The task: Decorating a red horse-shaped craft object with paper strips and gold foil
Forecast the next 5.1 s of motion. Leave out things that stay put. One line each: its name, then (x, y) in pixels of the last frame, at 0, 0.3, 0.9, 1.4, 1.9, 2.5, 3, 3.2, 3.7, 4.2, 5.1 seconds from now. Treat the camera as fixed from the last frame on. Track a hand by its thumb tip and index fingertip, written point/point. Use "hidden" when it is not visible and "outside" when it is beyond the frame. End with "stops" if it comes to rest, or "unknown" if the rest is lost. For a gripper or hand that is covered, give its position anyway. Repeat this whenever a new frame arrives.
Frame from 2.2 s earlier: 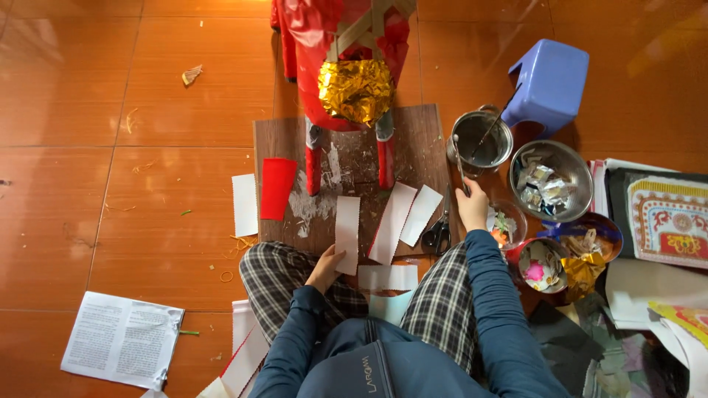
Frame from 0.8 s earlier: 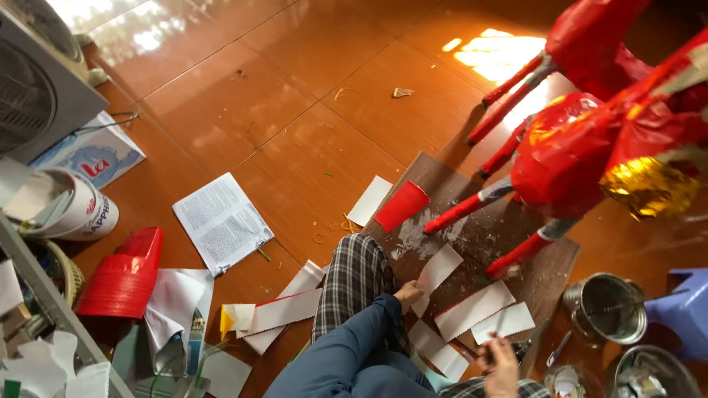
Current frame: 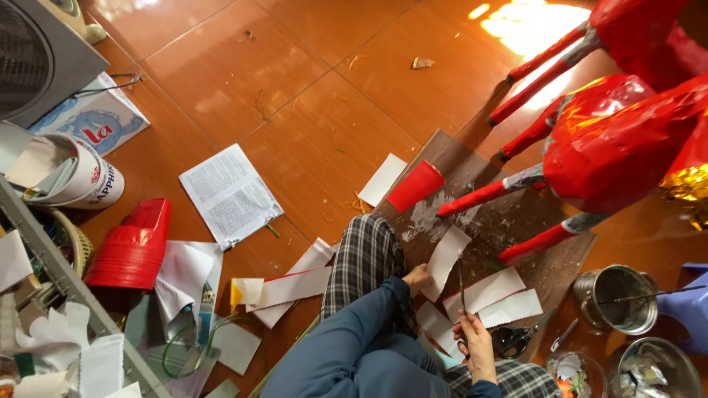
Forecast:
thin glue applicator stick: (461, 290) (460, 287) (458, 288) (454, 282) (453, 287) (465, 273) (466, 275) (449, 305) (455, 317) (465, 262) (480, 288)
left hand: (434, 279)/(439, 268) (436, 278)/(439, 270) (435, 276)/(437, 268) (434, 276)/(437, 266) (434, 278)/(437, 272) (433, 278)/(433, 267) (434, 278)/(433, 274) (435, 269)/(435, 268) (441, 262)/(439, 261) (438, 275)/(432, 278) (433, 273)/(439, 282)
right hand: (463, 314)/(458, 309) (459, 317)/(457, 308) (460, 318)/(457, 309) (460, 313)/(461, 304) (458, 315)/(460, 307) (472, 303)/(472, 292) (468, 288)/(466, 278) (454, 329)/(453, 321) (465, 355)/(462, 342) (466, 296)/(464, 274) (479, 314)/(482, 307)

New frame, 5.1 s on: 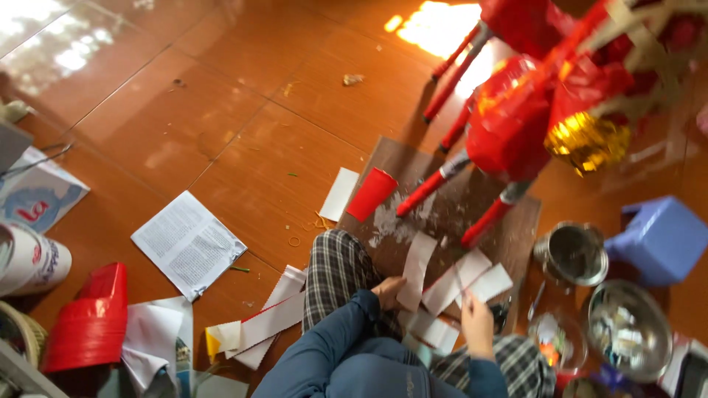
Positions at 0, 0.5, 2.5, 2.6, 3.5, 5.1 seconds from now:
thin glue applicator stick: (457, 276) (553, 295) (590, 266) stops
long red-and-white paper strip: (416, 270) (413, 267) outside outside outside hidden
left hand: (410, 274)/(418, 282) (411, 280)/(419, 281) outside outside (513, 26)/(522, 11) (411, 253)/(419, 242)
right hand: (462, 301)/(463, 294) (545, 318)/(550, 308) unknown

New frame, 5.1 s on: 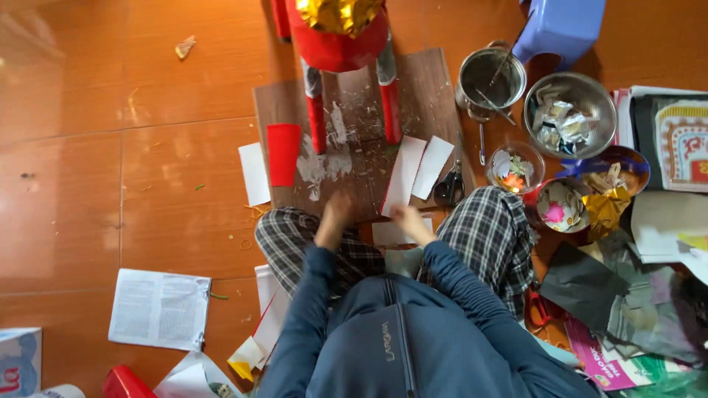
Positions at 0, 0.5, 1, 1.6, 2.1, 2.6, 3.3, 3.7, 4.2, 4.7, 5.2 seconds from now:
thin glue applicator stick: (494, 106) (494, 106) (485, 107) (479, 132) (409, 186) (376, 194) (408, 209) (374, 168) (488, 131) (485, 115) (485, 115)
long red-and-white paper strip: (404, 175) (400, 190) (396, 205) (367, 189) (365, 178) (366, 186) (365, 178) (370, 188) (373, 201) (368, 179) (366, 117)
left hand: (349, 196)/(348, 183) (369, 217)/(372, 220) (372, 230)/(374, 229) (362, 214)/(363, 211) (373, 195)/(366, 199) (374, 208)/(372, 209) (367, 200)/(364, 204) (371, 207)/(367, 210) (363, 199)/(372, 196) (357, 179)/(370, 185) (308, 143)/(306, 131)
right hand: (391, 215)/(389, 214) (386, 219)/(389, 222) (468, 126)/(471, 132) (481, 148)/(469, 148) (438, 195)/(430, 192) (405, 214)/(395, 206) (439, 235)/(426, 225) (393, 192)/(384, 180) (491, 162)/(493, 148) (379, 182)/(377, 181) (442, 86)/(444, 76)

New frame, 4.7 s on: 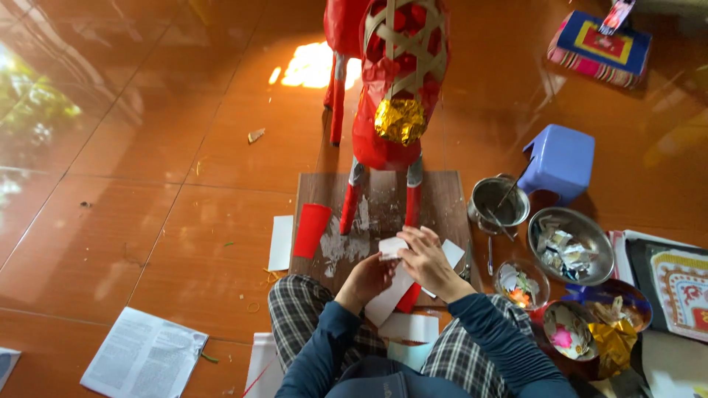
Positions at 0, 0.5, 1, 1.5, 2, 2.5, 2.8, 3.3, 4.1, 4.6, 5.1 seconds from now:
thin glue applicator stick: (500, 223) (500, 223) (500, 223) (500, 223) (500, 223) (500, 223) (500, 223) (500, 223) (500, 223) (501, 188) (498, 208)
long red-and-white paper strip: (393, 248) (410, 193) outside outside outside outside outside outside stops
long red-and-white paper strip: (388, 296) (388, 296) (388, 296) (388, 296) (388, 296) (388, 296) (388, 296) (388, 296) (406, 265) stops
left hand: (380, 250)/(391, 258) (350, 205)/(352, 195) outside outside/(328, 10) (356, 1)/(360, 17) (370, 7)/(375, 11) (366, 16)/outside (377, 71)/(372, 40) (390, 291)/(377, 276) (385, 280)/(379, 278) (385, 276)/(384, 275)
right hand: (401, 255)/(399, 253) (469, 179)/(471, 173) outside outside/(468, 6) (447, 0)/(434, 16) (451, 13)/(423, 8) (473, 17)/outside (447, 56)/(434, 46) (407, 285)/(407, 285) (498, 203)/(504, 197) (503, 235)/(508, 232)

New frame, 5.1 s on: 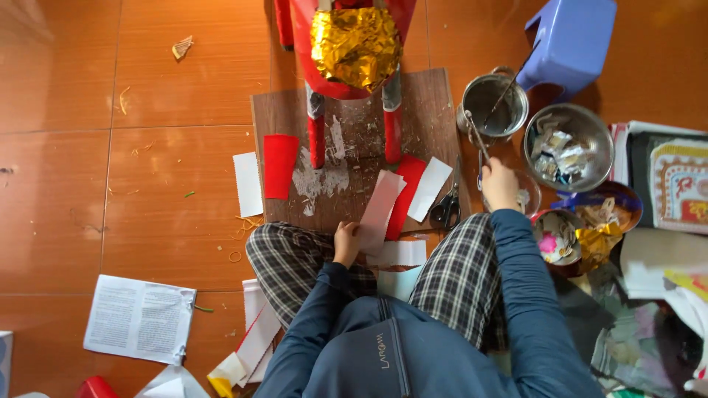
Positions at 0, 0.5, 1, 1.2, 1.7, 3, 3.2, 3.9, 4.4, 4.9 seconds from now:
thin glue applicator stick: (478, 139) (465, 148) (360, 200) (353, 193) (369, 241) (454, 142) (454, 165) stops
long red-and-white paper strip: (379, 211) (355, 214) (351, 209) (352, 209) (346, 192) (337, 214) (325, 209) (358, 191) outside outside
long red-and-white paper strip: hidden (374, 220) (362, 228) stops
left hand: (363, 227)/(361, 225) (355, 226)/(351, 228) (353, 225)/(351, 221) (354, 226)/(353, 227) (344, 211)/(342, 213) (324, 211)/(332, 204) (308, 204)/(316, 206) (241, 147)/(254, 145) outside outside
right hand: (483, 168)/(488, 162) (469, 176)/(458, 173) (384, 218)/(374, 208) (375, 210)/(366, 197) (397, 262)/(386, 252) (457, 161)/(456, 151) (386, 184)/(373, 158) (479, 106)/(453, 114) outside outside

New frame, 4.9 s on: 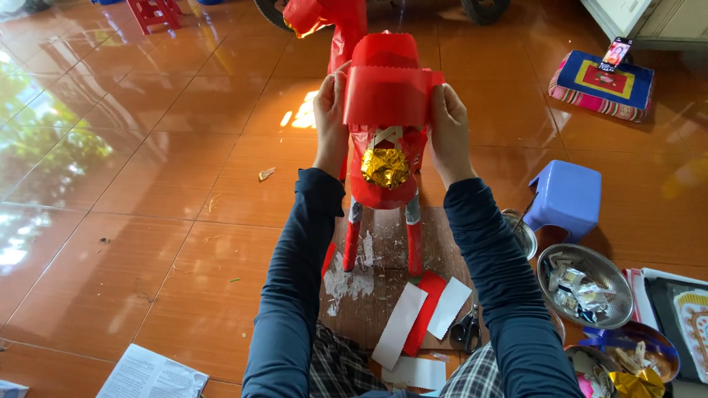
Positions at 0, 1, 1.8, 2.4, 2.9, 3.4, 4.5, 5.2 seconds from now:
thin glue applicator stick: (487, 254) (487, 254) (487, 254) (487, 254) (487, 254) (487, 254) (487, 254) (500, 278)
long red-and-white paper strip: (387, 97) (383, 96) (394, 97) (391, 116) hidden hidden hidden hidden
long red-and-white paper strip: (399, 325) (399, 325) (399, 325) (399, 325) (399, 325) (414, 324) (411, 331) (411, 331)
short white paper strip: (448, 307) (448, 307) (448, 307) (448, 307) (448, 307) (464, 309) hidden (377, 336)
left hand: (341, 75)/(355, 64) (354, 80)/(349, 65) (357, 133)/(360, 121) (374, 139)/(376, 124) (366, 311)/(367, 308) (389, 344)/(392, 340) (402, 334)/(410, 349) (394, 354)/(403, 348)
right hand: (437, 88)/(423, 102) (420, 98)/(437, 70) (410, 142)/(430, 113) (401, 144)/(408, 128) (417, 355)/(416, 346) (447, 350)/(457, 333) (413, 372)/(401, 369) (528, 286)/(538, 278)

